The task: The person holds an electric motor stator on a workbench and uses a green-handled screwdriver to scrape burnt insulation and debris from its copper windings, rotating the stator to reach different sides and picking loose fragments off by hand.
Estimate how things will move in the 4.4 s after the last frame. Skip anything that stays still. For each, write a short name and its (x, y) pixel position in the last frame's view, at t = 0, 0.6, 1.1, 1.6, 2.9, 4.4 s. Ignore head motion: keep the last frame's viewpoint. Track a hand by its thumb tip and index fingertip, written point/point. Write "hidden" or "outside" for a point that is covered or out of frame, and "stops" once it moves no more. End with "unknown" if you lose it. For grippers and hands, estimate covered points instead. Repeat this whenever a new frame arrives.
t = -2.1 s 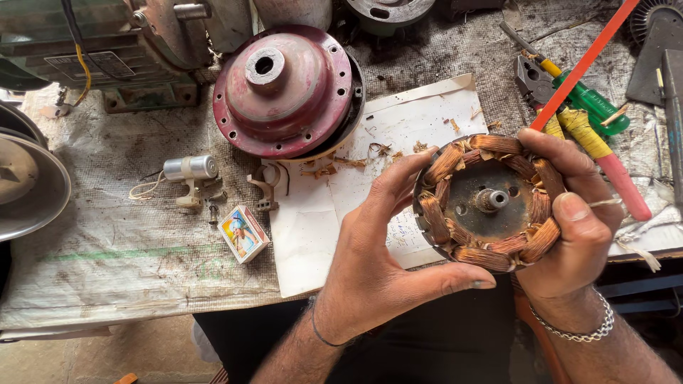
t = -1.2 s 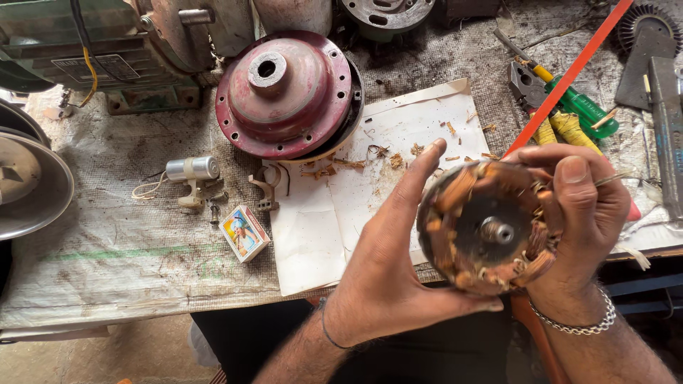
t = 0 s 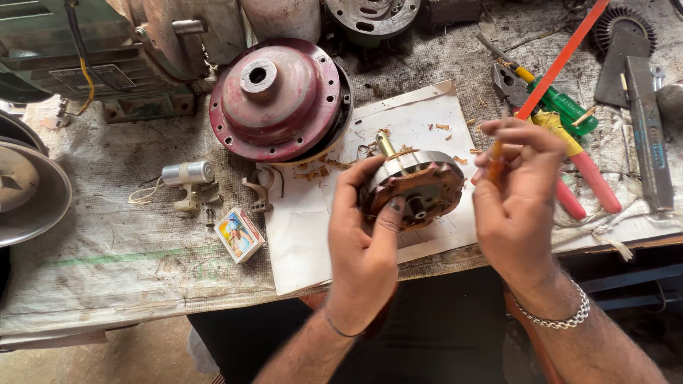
green-handled screwdriver: (538, 86) (538, 86) (613, 67) hidden (481, 161) (461, 302)
small orange-handled screwdriver: (495, 160) (423, 136) stops
red hacksaw blade: (542, 87) (542, 87) (535, 95) (494, 124) stops
left hand: (396, 201)/(382, 160) (401, 196)/(385, 158) (400, 199)/(386, 158) (397, 208)/(391, 151) (396, 192)/(391, 163) (408, 182)/(397, 161)
right hand: (480, 173)/(506, 127) (573, 122)/(586, 95) (626, 104)/(641, 87) unknown

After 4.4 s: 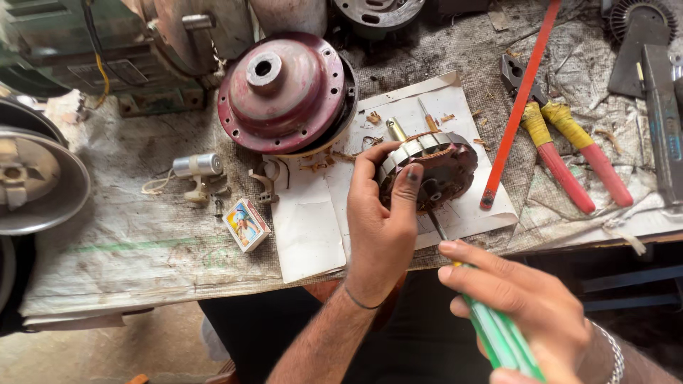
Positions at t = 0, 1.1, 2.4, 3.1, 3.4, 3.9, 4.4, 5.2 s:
green-handled screwdriver: (475, 299) (488, 200) (513, 284) (501, 206) (508, 258) (503, 286) (538, 251) (532, 129)
left hand: (417, 169)/(405, 148) (416, 172)/(406, 151) (422, 170)/(407, 152) (419, 174)/(406, 155) (419, 172)/(406, 154) (421, 173)/(408, 157) (424, 173)/(414, 155) (421, 190)/(394, 151)
right hand: (510, 343)/(477, 275) (484, 209)/(485, 187) (500, 283)/(503, 265) (502, 206)/(498, 192) (511, 261)/(510, 245) (490, 288)/(499, 275) (537, 277)/(541, 251) (502, 205)/(512, 192)

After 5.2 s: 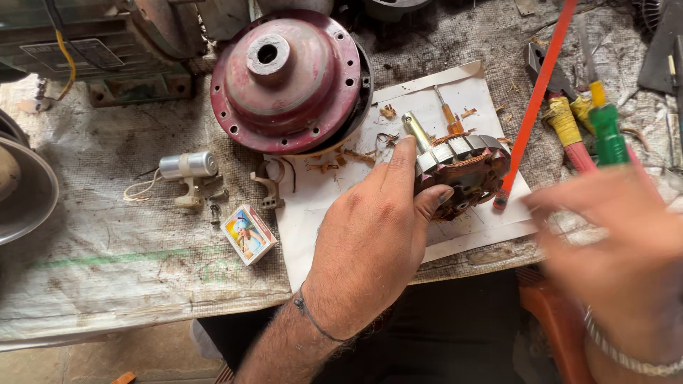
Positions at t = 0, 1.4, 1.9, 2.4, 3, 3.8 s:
left hand: (444, 193)/(410, 145) (444, 195)/(414, 165) stops
right hand: (530, 207)/(545, 193) (497, 204)/(519, 197) (458, 219)/(499, 223) (466, 221)/(479, 226) (469, 218)/(506, 206) (504, 203)/(571, 206)

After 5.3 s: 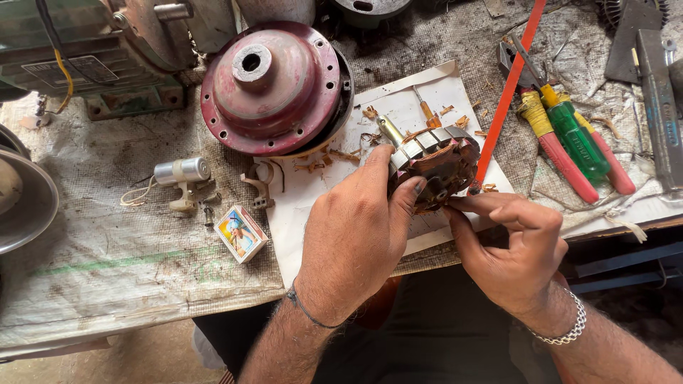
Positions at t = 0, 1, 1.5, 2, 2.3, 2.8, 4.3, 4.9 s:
motor stator with copper windings: (433, 169) (432, 168) (431, 169) (431, 169) (432, 169) (432, 169) (450, 176) (448, 177)
red hacksaw blade: (509, 91) (509, 91) (509, 91) (509, 91) (509, 91) (509, 91) (509, 91) (516, 103)
left hand: (417, 184)/(391, 157) (416, 185)/(391, 156) (416, 184)/(390, 158) (416, 184)/(391, 157) (418, 184)/(391, 156) (413, 187)/(389, 156) (403, 213)/(422, 131) (402, 214)/(420, 133)
right hand: (453, 211)/(505, 206) (457, 224)/(447, 207) (461, 216)/(467, 203) (471, 233)/(437, 208) (469, 222)/(442, 207) (463, 207)/(459, 207) (515, 132)/(527, 120) (527, 148)/(545, 109)

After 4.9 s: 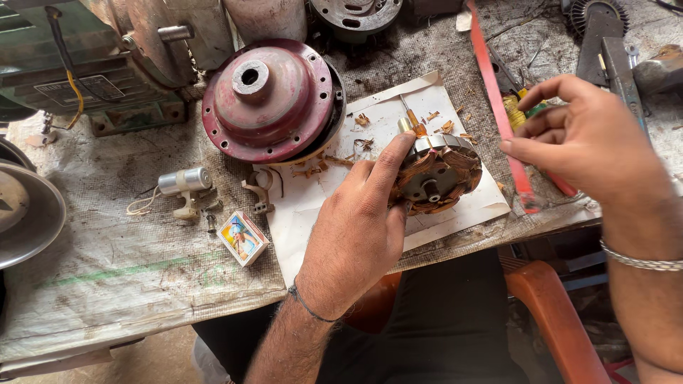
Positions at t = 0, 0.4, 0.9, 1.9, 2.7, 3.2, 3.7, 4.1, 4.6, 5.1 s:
green-handled screwdriver: (533, 109) (533, 109) (533, 109) (530, 116) (545, 145) (581, 137) (660, 145) (537, 220) (503, 210) (490, 213)
red hacksaw blade: (497, 105) (554, 105) (552, 79) (545, 87) stops
left hand: (396, 211)/(408, 133) (395, 210)/(407, 133) (396, 211)/(407, 133) (400, 213)/(415, 128) (406, 205)/(415, 126) (395, 207)/(407, 131) (403, 205)/(409, 130) (412, 193)/(410, 132) (414, 193)/(410, 132) (418, 192)/(413, 131)
right hand: (511, 147)/(526, 109) (591, 157)/(610, 119) (599, 101)/(615, 86) (539, 140)/(553, 116) (544, 161)/(565, 130) (624, 153)/(606, 150) (678, 163)/(660, 149) (550, 241)/(563, 204) (521, 221)/(537, 181) (501, 227)/(512, 184)

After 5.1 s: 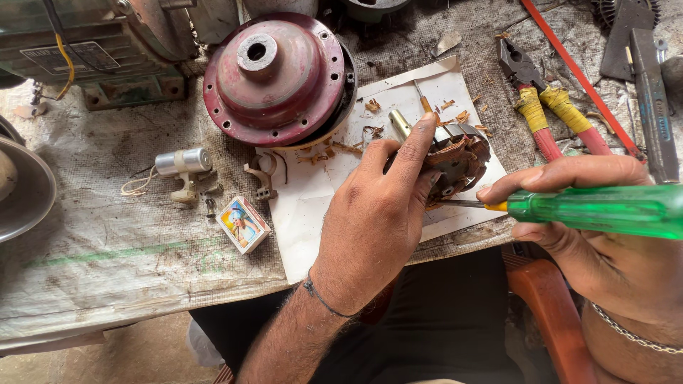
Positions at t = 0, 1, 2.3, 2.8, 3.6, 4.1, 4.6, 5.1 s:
green-handled screwdriver: (523, 206) (501, 179) (496, 185) (532, 264) (518, 220) (535, 216) (560, 228) (523, 133)
left hand: (431, 182)/(432, 114) (437, 175)/(432, 116) (439, 176)/(435, 120) (434, 182)/(438, 121) (441, 180)/(436, 122) (444, 180)/(437, 123) (438, 178)/(431, 120) (436, 181)/(430, 124)
right hand: (519, 222)/(536, 177) (484, 199)/(489, 163) (488, 199)/(491, 166) (516, 265)/(521, 232) (510, 223)/(502, 197) (530, 215)/(530, 198) (553, 225)/(559, 213) (520, 155)/(552, 151)

